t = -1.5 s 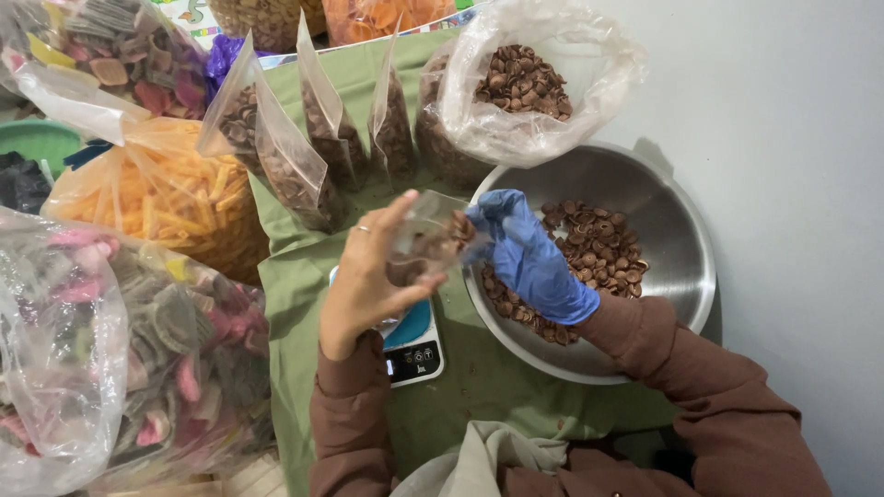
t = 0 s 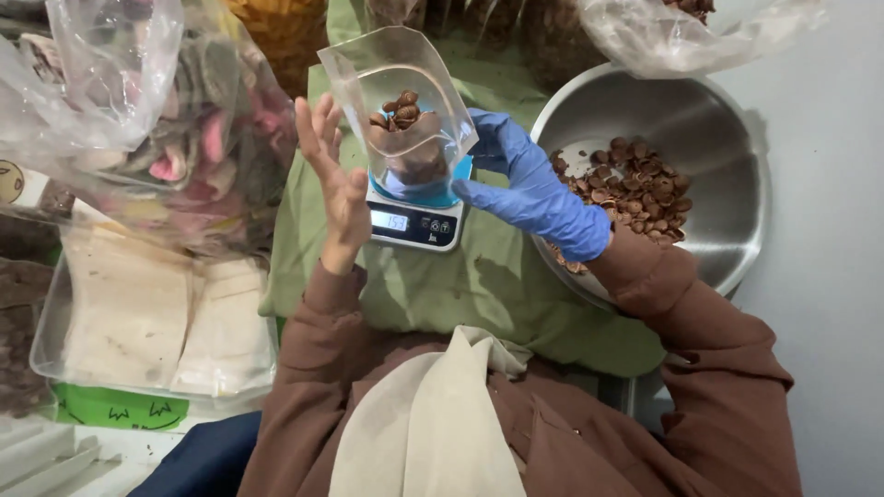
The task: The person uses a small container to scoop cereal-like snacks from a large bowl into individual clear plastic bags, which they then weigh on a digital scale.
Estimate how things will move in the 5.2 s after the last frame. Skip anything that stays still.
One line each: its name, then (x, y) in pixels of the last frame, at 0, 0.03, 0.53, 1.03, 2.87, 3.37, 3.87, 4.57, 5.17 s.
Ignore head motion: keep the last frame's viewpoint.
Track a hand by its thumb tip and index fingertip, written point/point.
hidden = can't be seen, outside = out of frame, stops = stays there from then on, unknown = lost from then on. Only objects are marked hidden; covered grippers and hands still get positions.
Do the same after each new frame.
clear plastic pouch of brown cereal: (405, 117) (405, 117) (420, 102) (439, 138) stops
left hand: (360, 173)/(300, 107) (360, 177)/(300, 111) (416, 177)/(344, 111) (383, 178)/(296, 118) (472, 345)/(500, 344) (540, 352)/(545, 351) (518, 442)/(559, 439) (614, 432)/(581, 417) (574, 397)/(596, 393)
right hand: (451, 183)/(459, 120) (451, 183)/(460, 123) (462, 159)/(465, 137) (488, 153)/(489, 137) unknown

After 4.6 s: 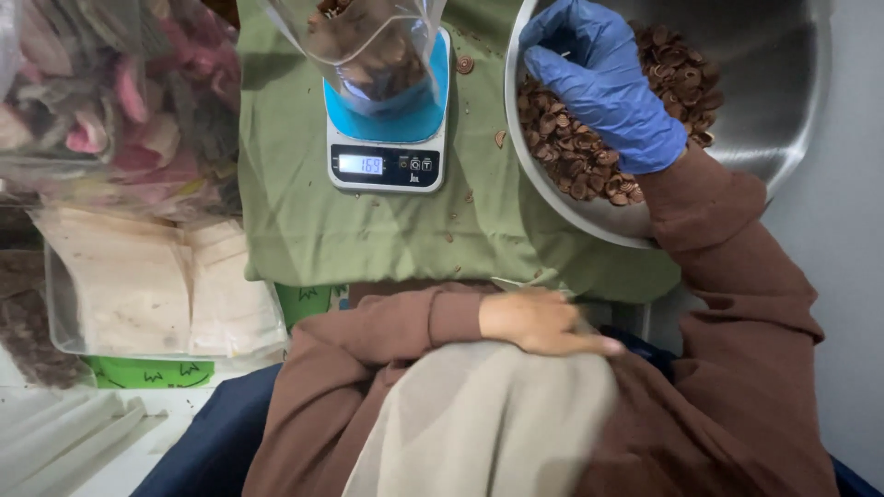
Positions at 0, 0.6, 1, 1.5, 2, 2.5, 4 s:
clear plastic pouch of brown cereal: (369, 41) (369, 41) (369, 41) (369, 41) (353, 3) outside (501, 31)
left hand: (613, 365)/(581, 346) (577, 322)/(600, 317) (300, 153)/(286, 127) (404, 95)/(240, 50) (439, 76)/(292, 63) (429, 47)/outside (438, 87)/outside

